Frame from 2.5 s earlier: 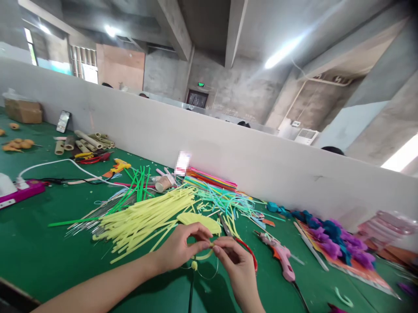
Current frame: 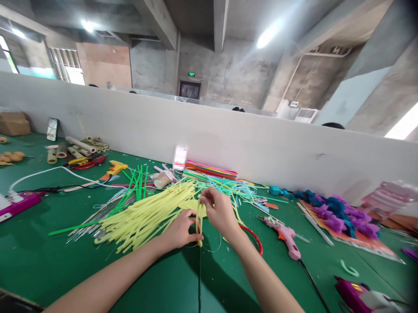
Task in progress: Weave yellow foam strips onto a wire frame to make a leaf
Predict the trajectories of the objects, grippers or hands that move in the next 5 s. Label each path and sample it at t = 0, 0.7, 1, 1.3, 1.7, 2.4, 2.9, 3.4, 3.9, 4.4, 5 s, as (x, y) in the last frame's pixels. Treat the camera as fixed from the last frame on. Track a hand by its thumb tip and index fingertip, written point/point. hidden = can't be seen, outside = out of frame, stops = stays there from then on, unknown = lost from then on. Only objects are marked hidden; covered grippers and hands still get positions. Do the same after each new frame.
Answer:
yellow woven leaf on wire stem: (195, 214) (200, 209) (198, 207) (196, 209) (198, 215) (194, 218) (186, 225) stops
bent yellow fuzzy strip: (199, 222) (202, 221) (202, 220) (199, 225) (200, 230) (202, 232) (204, 241) (204, 243) (202, 241) stops
left hand: (206, 239)/(201, 232) (204, 239)/(200, 232) (204, 238)/(202, 232) (204, 241)/(203, 238) (199, 253)/(202, 252) (197, 256)/(203, 261) (209, 273)/(210, 267) (212, 278)/(213, 273) (207, 279)/(211, 269) (207, 277)/(208, 270) (205, 274)/(206, 268)
right hand: (203, 199)/(200, 200) (210, 195)/(208, 198) (208, 197)/(207, 199) (204, 203)/(204, 205) (204, 203)/(207, 205) (208, 206)/(209, 207) (206, 216)/(205, 219) (205, 220)/(204, 223) stops

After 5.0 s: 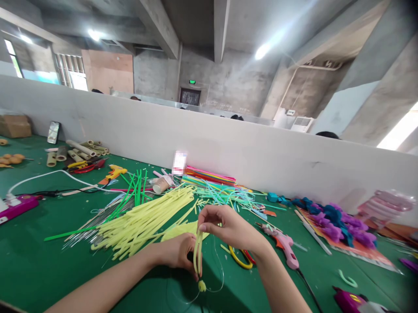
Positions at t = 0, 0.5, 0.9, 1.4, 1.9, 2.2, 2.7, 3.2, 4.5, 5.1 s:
yellow woven leaf on wire stem: (182, 230) (184, 226) (190, 227) (192, 225) (199, 235) (186, 258) (210, 270) (208, 232) (202, 224) (206, 226)
bent yellow fuzzy strip: (198, 250) (202, 242) (214, 219) (214, 222) (222, 218) (225, 220) (239, 221) (241, 222) (202, 220) (202, 223)
straight yellow fuzzy strip: hidden hidden hidden hidden (202, 248) (202, 275) (192, 277) stops
left hand: (202, 282)/(204, 277) (204, 275)/(206, 266) (200, 230)/(202, 229) (191, 219)/(186, 219) (199, 237)/(204, 234) (184, 252)/(213, 240) (206, 300)/(226, 257) (203, 255)/(209, 226) (194, 222)/(197, 221) (203, 246)/(206, 237)
right hand: (200, 227)/(200, 229) (206, 216)/(206, 218) (226, 194)/(228, 195) (223, 198)/(223, 200) (240, 190)/(240, 192) (251, 187)/(250, 190) (257, 186)/(258, 189) (264, 193)/(265, 194) (207, 200)/(207, 202) (206, 202)/(205, 204)

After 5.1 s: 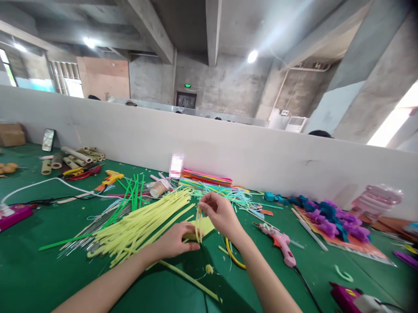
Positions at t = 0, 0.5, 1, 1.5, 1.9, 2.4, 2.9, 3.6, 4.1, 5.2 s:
bent yellow fuzzy strip: (199, 225) (195, 229) (196, 226) (196, 227) (203, 223) (198, 228) (200, 227) (196, 233) (196, 234) (193, 240)
left hand: (200, 248)/(203, 239) (200, 252)/(200, 248) (200, 252)/(198, 248) (198, 252)/(195, 249) (198, 245)/(195, 241) (197, 241)/(197, 241) (200, 248)/(196, 244) (199, 240)/(197, 233) (199, 236)/(196, 234) (198, 248)/(195, 245)
right hand: (202, 204)/(201, 205) (198, 208)/(198, 209) (200, 205)/(200, 207) (196, 240)/(196, 243) (198, 236)/(200, 238) (198, 235)/(200, 240) (199, 235)/(200, 238) (197, 234)/(198, 244) (198, 233)/(198, 243) (208, 226)/(209, 237)

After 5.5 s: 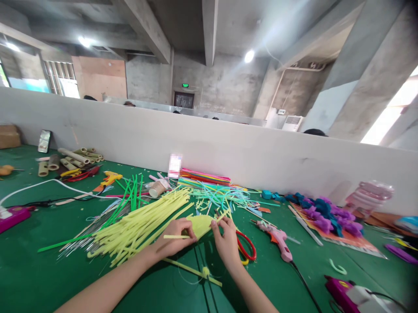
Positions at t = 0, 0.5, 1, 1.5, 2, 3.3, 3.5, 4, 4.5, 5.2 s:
yellow woven leaf on wire stem: (199, 226) (201, 225) (201, 226) (199, 224) (195, 229) (189, 226) (190, 225) (190, 229) (193, 229) (197, 227)
bent yellow fuzzy strip: (193, 237) (198, 244) (201, 242) (197, 244) (199, 239) (200, 235) (201, 235) (201, 238) (199, 243) (197, 247)
left hand: (197, 239)/(193, 240) (200, 245)/(202, 243) (198, 247)/(204, 249) (201, 242)/(202, 240) (195, 248)/(193, 250) (190, 242)/(194, 243) (194, 243)/(194, 244) (194, 252)/(196, 252) unknown
right hand: (213, 220)/(211, 226) (214, 219)/(213, 227) (213, 219)/(213, 230) (212, 220)/(210, 230) (203, 227)/(204, 235) (201, 234)/(200, 238) (200, 236)/(200, 240) (203, 238)/(203, 241) (203, 234)/(204, 238) (209, 220)/(203, 237)

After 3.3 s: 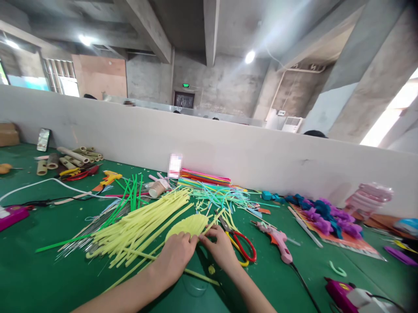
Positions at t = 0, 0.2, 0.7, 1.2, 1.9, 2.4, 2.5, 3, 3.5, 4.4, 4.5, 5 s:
yellow woven leaf on wire stem: (189, 227) (190, 226) (190, 230) (193, 229) (197, 228) (198, 229) (198, 229) (197, 230) (188, 242) (175, 245) (175, 244) (174, 239)
bent yellow fuzzy strip: (201, 236) (201, 236) (201, 239) (199, 244) (198, 248) (200, 246) (200, 246) (201, 239) (190, 255) (185, 256) (183, 257) (180, 250)
left hand: (190, 243)/(194, 244) (194, 244)/(194, 245) (194, 253)/(196, 253) unknown
right hand: (201, 235)/(200, 239) (200, 237)/(200, 241) (203, 238)/(203, 242) (203, 235)/(204, 239) (210, 221)/(204, 238) (214, 219)/(208, 224) (215, 218)/(209, 222) (217, 223)/(212, 220) (209, 229)/(203, 224) (204, 232)/(197, 223) (205, 233)/(198, 223) (206, 230)/(203, 221)

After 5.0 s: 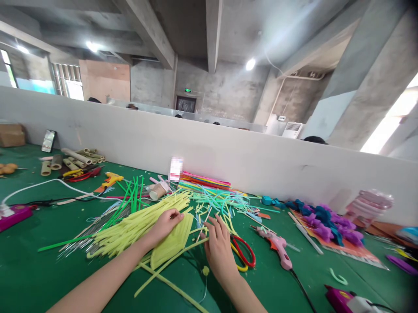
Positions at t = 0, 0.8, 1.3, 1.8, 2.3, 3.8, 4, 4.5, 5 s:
yellow woven leaf on wire stem: (173, 242) (173, 241) (173, 244) (174, 243) (175, 243) hidden (172, 228) (173, 228) (172, 224)
bent yellow fuzzy strip: (180, 253) (179, 254) (180, 255) (184, 259) (184, 259) (186, 237) (186, 240) (187, 237) (191, 233)
right hand: (206, 234)/(202, 224) (203, 239)/(195, 226) (199, 243)/(190, 227) (207, 232)/(202, 219) (204, 231)/(201, 227) (194, 245)/(190, 246) (193, 245)/(190, 246) (193, 243)/(191, 246) (199, 237)/(202, 228)

